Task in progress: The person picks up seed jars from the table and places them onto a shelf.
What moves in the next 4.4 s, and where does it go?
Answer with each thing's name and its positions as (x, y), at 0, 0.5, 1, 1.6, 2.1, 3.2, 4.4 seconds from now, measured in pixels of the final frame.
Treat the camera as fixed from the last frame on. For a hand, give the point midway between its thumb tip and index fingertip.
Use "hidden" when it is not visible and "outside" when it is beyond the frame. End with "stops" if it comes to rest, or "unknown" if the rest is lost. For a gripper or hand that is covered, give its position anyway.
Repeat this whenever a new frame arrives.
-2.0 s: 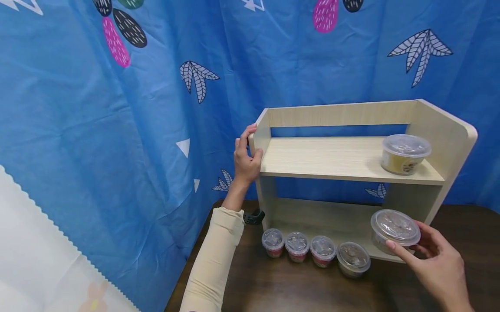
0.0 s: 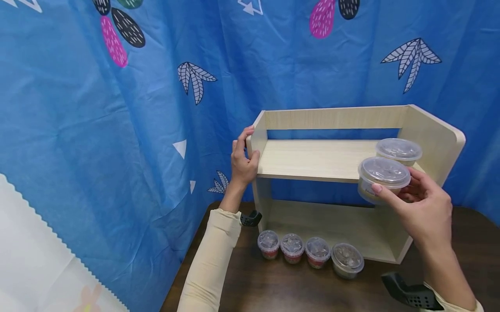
clear seed jar with yellow label and white sticker: (383, 179) (375, 175) (368, 170) (360, 163) (353, 159) (348, 155) (347, 155)
right hand: (394, 177) (385, 172) (379, 167) (369, 162) (361, 159) (355, 155) (370, 165)

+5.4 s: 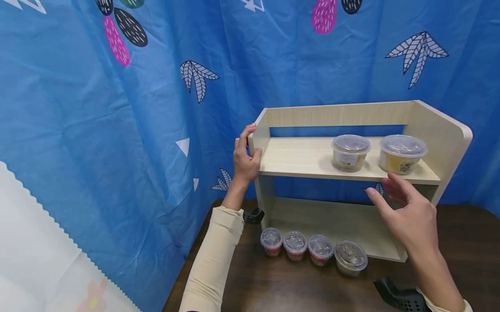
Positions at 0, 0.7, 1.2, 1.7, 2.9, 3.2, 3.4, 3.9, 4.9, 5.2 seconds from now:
right hand: (384, 180) (384, 202) (384, 218) (379, 230) (372, 247) (366, 251) (362, 252) (357, 256) stops

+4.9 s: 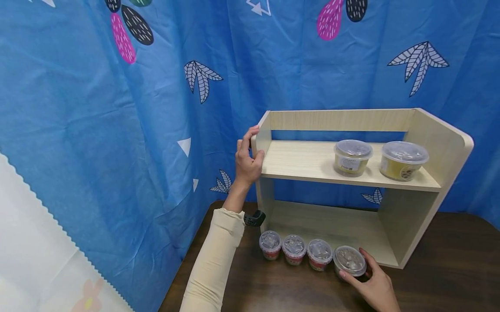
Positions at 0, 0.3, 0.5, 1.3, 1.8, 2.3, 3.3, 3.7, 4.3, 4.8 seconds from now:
clear seed jar with yellow label: (349, 263) (349, 264) (350, 264) (353, 261) (355, 260) (357, 256) (357, 250) (356, 247) (355, 240) (352, 235)
right hand: (354, 263) (354, 264) (354, 264) (357, 261) (359, 260) (361, 256) (360, 249) (360, 245) (359, 237) (357, 232)

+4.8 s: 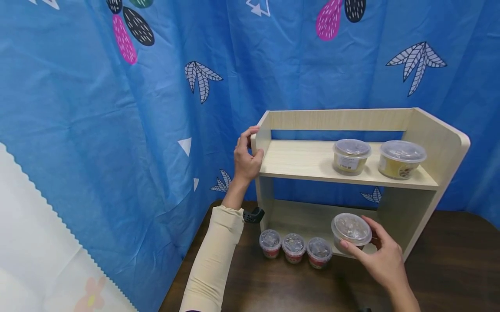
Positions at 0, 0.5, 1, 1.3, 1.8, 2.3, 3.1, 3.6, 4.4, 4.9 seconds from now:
clear seed jar with yellow label: (351, 233) (349, 226) (343, 218) (341, 214) (339, 206) (336, 198) (333, 178) (322, 172) (311, 164) (307, 160)
right hand: (356, 231) (353, 223) (347, 215) (345, 211) (343, 202) (341, 193) (337, 173) (327, 166) (314, 160) (309, 157)

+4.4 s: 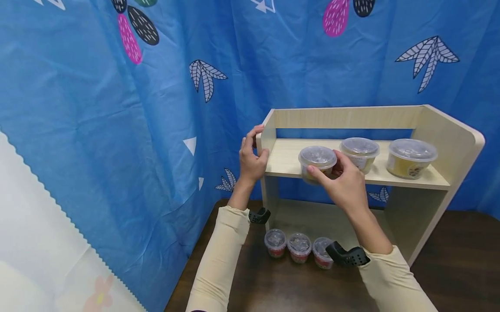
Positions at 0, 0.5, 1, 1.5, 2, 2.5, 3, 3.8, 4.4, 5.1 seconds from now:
clear seed jar with yellow label: (317, 164) (313, 159) (313, 156) stops
right hand: (321, 159) (316, 156) (314, 154) (314, 153) (321, 148) (321, 150) (326, 164) (348, 215) (343, 236) (336, 246)

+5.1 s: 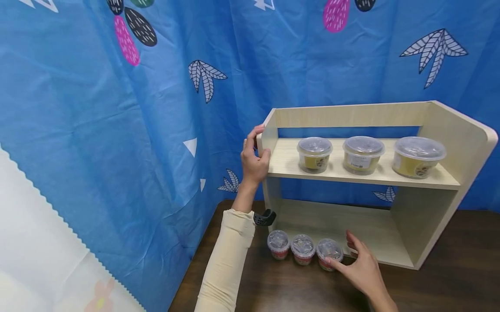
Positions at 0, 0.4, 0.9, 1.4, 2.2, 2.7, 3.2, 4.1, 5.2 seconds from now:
small seed jar with red label: (330, 255) (330, 255) (330, 255) (330, 254) (331, 254) (331, 253) (332, 252) (339, 248) (353, 241)
right hand: (339, 248) (338, 252) (338, 253) (336, 254) (334, 255) (334, 255) (336, 252) (343, 249) (358, 242)

